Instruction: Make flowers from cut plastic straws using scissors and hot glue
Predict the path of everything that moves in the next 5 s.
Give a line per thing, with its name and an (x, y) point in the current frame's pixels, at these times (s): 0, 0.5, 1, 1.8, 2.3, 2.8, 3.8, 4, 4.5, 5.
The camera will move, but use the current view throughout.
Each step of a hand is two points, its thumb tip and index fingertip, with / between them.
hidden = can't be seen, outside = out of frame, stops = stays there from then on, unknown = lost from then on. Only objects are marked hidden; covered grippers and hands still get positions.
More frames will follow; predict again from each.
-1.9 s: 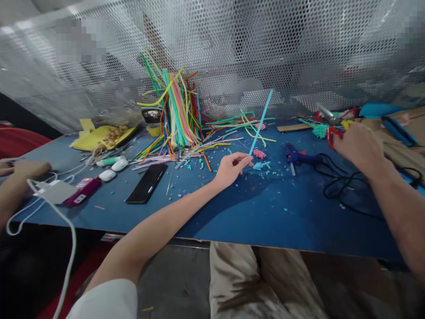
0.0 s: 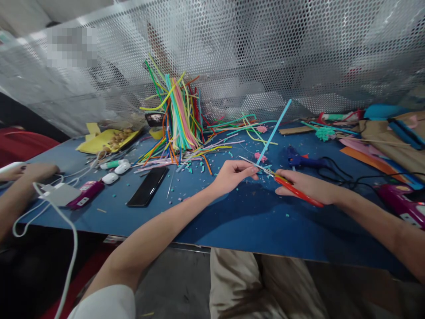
light blue pipe cleaner: (274, 132) (259, 149) (259, 149) (259, 149) (259, 149) (267, 125) (292, 147) stops
scissors with red and yellow handles: (280, 179) (301, 145) (312, 144) (297, 150) (295, 147) (313, 145) (295, 156) stops
left hand: (259, 169)/(259, 174) (252, 161)/(255, 164) (246, 156)/(251, 159) (237, 154)/(240, 155) (244, 152)/(242, 152) (244, 143)/(243, 147) (241, 167)/(241, 165) (240, 166)/(241, 166) (240, 161)/(241, 159) (243, 164)/(245, 163)
right hand: (277, 192)/(278, 188) (295, 155)/(306, 150) (307, 150)/(321, 143) (293, 158)/(301, 147) (289, 158)/(296, 148) (292, 150)/(299, 150) (277, 167)/(287, 163) stops

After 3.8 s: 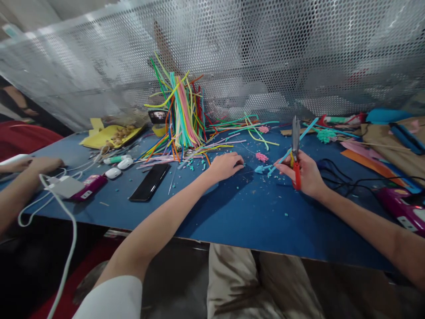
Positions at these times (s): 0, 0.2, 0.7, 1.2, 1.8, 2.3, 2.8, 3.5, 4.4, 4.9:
light blue pipe cleaner: (293, 147) (293, 147) (293, 147) (292, 146) (291, 146) (289, 147) (291, 145) (293, 143) (287, 172) (287, 172)
scissors with red and yellow handles: (296, 156) (295, 156) (295, 156) (294, 157) (292, 159) (290, 160) (290, 157) (292, 154) (324, 155) (324, 155)
yellow, blue and pink flower sprig: hidden hidden hidden hidden (177, 159) (178, 162) (188, 147) (209, 119) (218, 127) (212, 140)
mint green and pink flower sprig: (326, 135) (326, 135) (326, 135) (326, 135) (326, 135) (326, 135) (326, 135) (326, 135) (326, 135) (317, 131)
left hand: (242, 166)/(242, 165) (241, 166)/(242, 165) (241, 160)/(242, 158) (244, 163)/(246, 162) (226, 154)/(224, 154) (185, 156)/(171, 163) unknown

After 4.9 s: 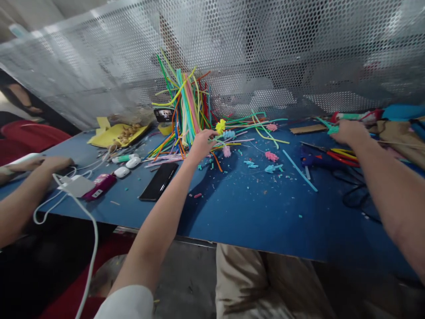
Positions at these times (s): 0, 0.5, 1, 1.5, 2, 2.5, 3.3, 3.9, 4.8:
mint green and pink flower sprig: (333, 128) (319, 136) (296, 176) (303, 175) (307, 169) (294, 171) (291, 148) (275, 148) (267, 132)
left hand: (214, 143)/(219, 137) (232, 136)/(235, 130) (269, 172)/(271, 164) (276, 178)/(277, 173) (279, 174)/(276, 171) (270, 169)/(271, 168) (268, 157)/(266, 163) (264, 155)/(258, 161) (257, 144)/(262, 146)
right hand: (332, 131)/(341, 127) (312, 135)/(311, 124) (291, 177)/(285, 156) (293, 161)/(289, 148) (292, 164)/(291, 148) (295, 171)/(285, 163) (300, 159)/(296, 144) (284, 178)/(277, 171) (298, 155)/(299, 165)

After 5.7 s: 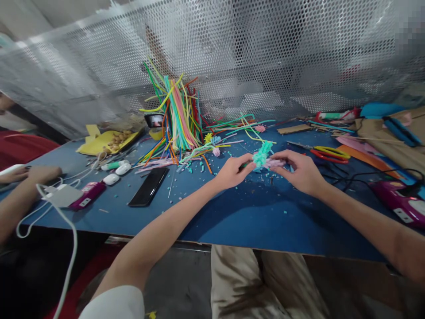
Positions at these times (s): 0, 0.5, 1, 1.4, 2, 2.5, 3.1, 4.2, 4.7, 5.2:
yellow, blue and pink flower sprig: (209, 145) (209, 145) (209, 145) (209, 145) (209, 145) (209, 145) (209, 145) (209, 144) (211, 126) (215, 126)
mint green and pink flower sprig: (264, 158) (268, 159) (278, 168) (278, 167) (267, 160) (269, 158) (271, 164) (289, 145) (291, 145) (288, 149)
left hand: (255, 165)/(254, 167) (255, 167)/(261, 164) (264, 177)/(270, 175) (263, 177)/(268, 176) (256, 166)/(258, 159) (256, 166)/(258, 161) (256, 168)/(259, 164) (203, 144)/(206, 144) (205, 132)/(207, 128) unknown
right hand: (273, 168)/(270, 159) (276, 168)/(279, 146) (269, 189)/(269, 156) (268, 188)/(267, 159) (272, 188)/(293, 137) (278, 174)/(275, 159) (275, 177)/(274, 153) (289, 155)/(295, 135) (288, 158)/(301, 130) (287, 161)/(300, 128)

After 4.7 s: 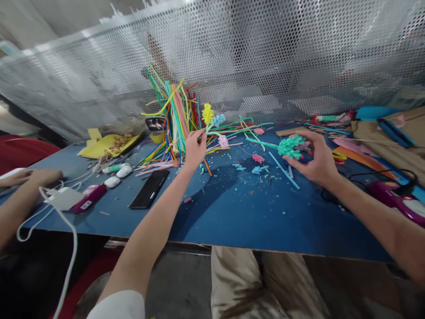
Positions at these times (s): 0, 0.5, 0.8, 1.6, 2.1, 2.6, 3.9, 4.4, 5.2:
yellow, blue and pink flower sprig: (211, 129) (215, 129) (217, 129) (221, 130) (221, 131) (221, 130) (223, 134) (214, 137) (225, 147)
mint green and pink flower sprig: (288, 147) (286, 150) (287, 147) (288, 146) (289, 146) (289, 146) (290, 145) (292, 146) (267, 143)
right hand: (286, 159)/(298, 132) (286, 163)/(297, 131) (285, 160)/(302, 127) (286, 158)/(305, 125) (286, 158)/(304, 125) (286, 158)/(304, 124) (288, 157)/(306, 124) (293, 145)/(298, 132) (285, 153)/(283, 139)

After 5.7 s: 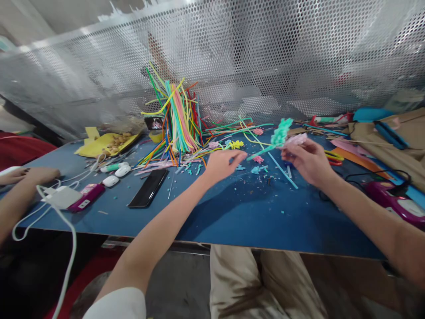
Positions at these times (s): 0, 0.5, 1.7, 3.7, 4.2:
yellow, blue and pink flower sprig: (224, 147) (224, 148) (215, 136) (207, 146) (206, 147)
mint green and pink flower sprig: (282, 139) (309, 116) (326, 124) stops
left hand: (243, 158)/(245, 158) (222, 157)/(219, 158) (209, 147)/(210, 146) (202, 156)/(200, 159) (202, 153)/(196, 159)
right hand: (290, 147)/(290, 146) (318, 120)/(318, 119) (267, 167)/(265, 168) (257, 160)/(255, 160) (277, 159)/(272, 158)

